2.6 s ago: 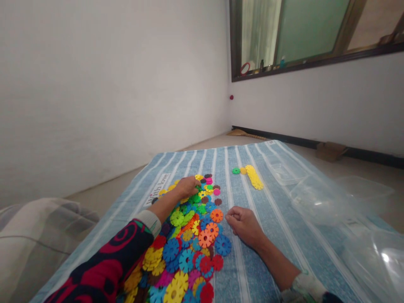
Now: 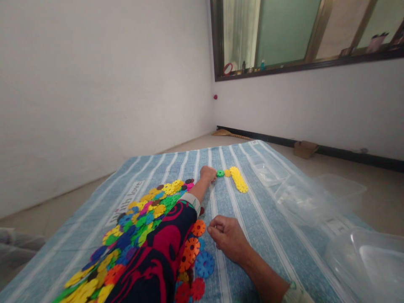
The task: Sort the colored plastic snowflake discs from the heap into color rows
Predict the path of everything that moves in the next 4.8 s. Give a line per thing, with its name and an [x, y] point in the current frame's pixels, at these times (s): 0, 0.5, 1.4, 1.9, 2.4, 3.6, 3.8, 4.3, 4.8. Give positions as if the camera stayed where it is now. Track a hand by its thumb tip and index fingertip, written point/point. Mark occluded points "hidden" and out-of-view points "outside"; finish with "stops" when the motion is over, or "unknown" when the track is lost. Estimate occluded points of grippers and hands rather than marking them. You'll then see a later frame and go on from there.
green snowflake disc: hidden hidden hidden hidden [166, 201] [219, 175] stops

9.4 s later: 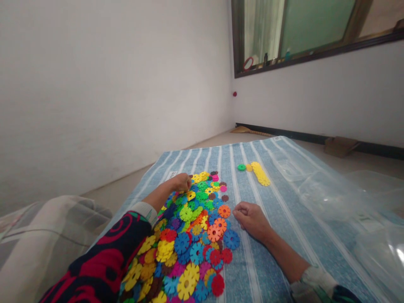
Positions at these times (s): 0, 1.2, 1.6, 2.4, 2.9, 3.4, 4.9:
green snowflake disc: hidden hidden hidden hidden hidden [191, 198] [242, 167]
left hand: [185, 191]/[189, 192] [174, 205]/[177, 207] [189, 203]/[191, 207] [186, 205]/[196, 203] [186, 206]/[193, 206] [187, 205]/[189, 205] [239, 166]/[239, 166]

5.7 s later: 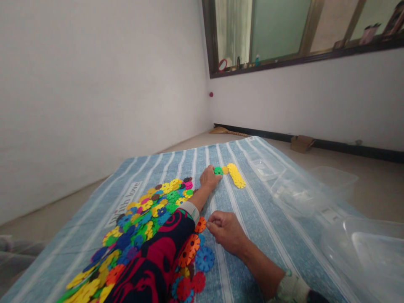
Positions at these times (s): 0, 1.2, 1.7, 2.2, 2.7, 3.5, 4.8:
left hand: [221, 176]/[215, 171] [179, 196]/[181, 197] [140, 236]/[144, 233] [88, 282]/[93, 278] [94, 281]/[103, 272] [104, 281]/[113, 267] [139, 233]/[146, 228]
right hand: [210, 225]/[208, 230] [211, 227]/[212, 232] [212, 229]/[214, 233] [214, 227]/[216, 231] [215, 226]/[216, 229] [215, 231]/[219, 233] [138, 285]/[145, 284]

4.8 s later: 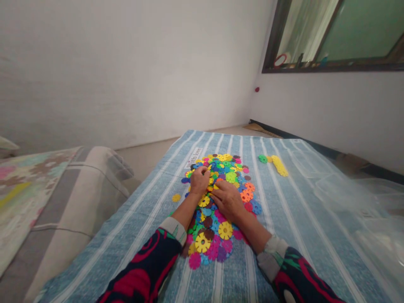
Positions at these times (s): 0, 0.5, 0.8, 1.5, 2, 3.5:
small yellow snowflake disc: hidden [220, 186] [225, 180] [248, 166] [270, 156] [265, 155]
left hand: [207, 172]/[209, 172] [213, 215]/[214, 201] [223, 261]/[236, 235] [225, 210]/[231, 202] [201, 177]/[199, 172] unknown
right hand: [211, 196]/[213, 199] [221, 185]/[217, 188] [227, 180]/[223, 181] [247, 169]/[244, 171] [273, 157]/[269, 157] [265, 157]/[262, 157]

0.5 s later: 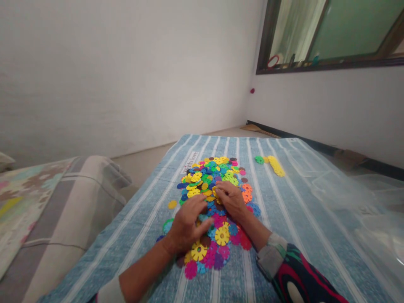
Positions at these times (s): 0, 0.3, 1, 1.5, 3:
small yellow snowflake disc: [215, 191] [220, 184] [243, 169] [266, 157] [262, 156]
left hand: [209, 221]/[210, 206] [220, 269]/[233, 240] [222, 215]/[228, 206] [197, 182]/[194, 177] unknown
right hand: [217, 189]/[213, 193] [223, 184]/[219, 185] [243, 171]/[240, 174] [269, 157]/[266, 157] [261, 158]/[259, 158]

